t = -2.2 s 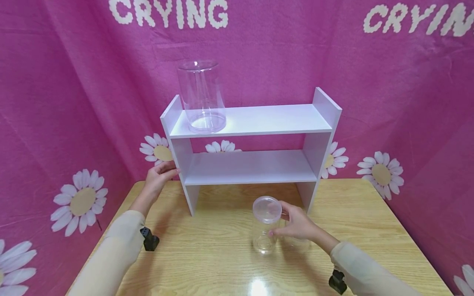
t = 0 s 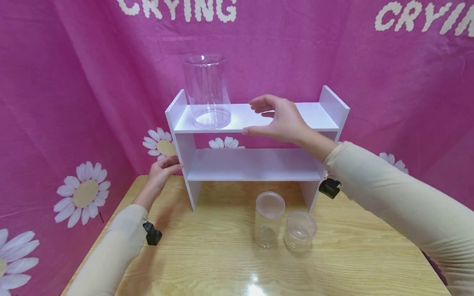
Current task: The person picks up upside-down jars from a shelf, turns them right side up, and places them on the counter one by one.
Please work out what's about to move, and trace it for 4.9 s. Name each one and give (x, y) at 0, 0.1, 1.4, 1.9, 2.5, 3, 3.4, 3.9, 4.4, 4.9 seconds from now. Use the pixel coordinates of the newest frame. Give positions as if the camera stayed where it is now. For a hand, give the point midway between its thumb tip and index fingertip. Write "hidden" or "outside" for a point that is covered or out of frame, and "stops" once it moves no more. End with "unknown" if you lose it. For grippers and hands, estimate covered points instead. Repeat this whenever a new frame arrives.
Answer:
large clear plastic jar with lid: (208, 92) (208, 92) (208, 92) (218, 93) (226, 106) (239, 125) (248, 149) (249, 170) (250, 180) (244, 187)
left hand: (187, 161) (187, 161) (187, 161) (188, 160) (188, 161) (188, 161) (188, 162) (182, 173) (202, 186) (228, 190)
right hand: (250, 120) (245, 112) (216, 67) (226, 66) (236, 78) (253, 97) (262, 121) (263, 143) (264, 155) (261, 159)

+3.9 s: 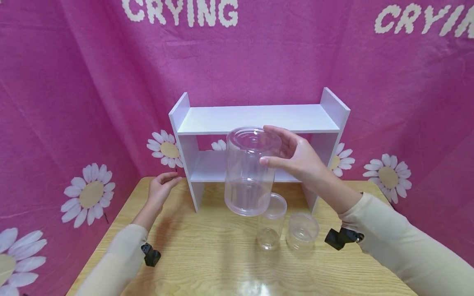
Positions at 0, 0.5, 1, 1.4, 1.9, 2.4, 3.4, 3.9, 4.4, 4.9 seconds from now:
large clear plastic jar with lid: (251, 171) (251, 182) (246, 188) (244, 190) (241, 190) (239, 195) (240, 202) (239, 189) (231, 190) (230, 200)
left hand: (185, 174) (205, 187) (230, 191) (236, 196) (231, 195) (227, 200) (224, 192) (211, 178) (212, 179) (216, 183)
right hand: (265, 143) (266, 156) (263, 160) (263, 161) (265, 159) (252, 185) (255, 194) (256, 186) (252, 194) (249, 201)

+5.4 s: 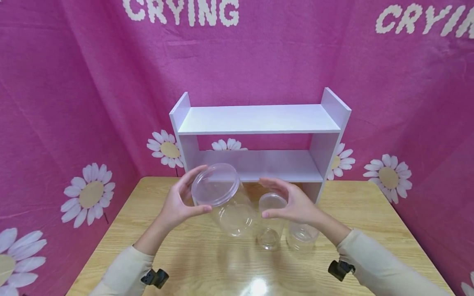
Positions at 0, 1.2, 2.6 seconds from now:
large clear plastic jar with lid: (225, 201) (218, 211) (221, 224)
left hand: (215, 184) (211, 192) (217, 203)
right hand: (263, 194) (322, 178) (331, 161)

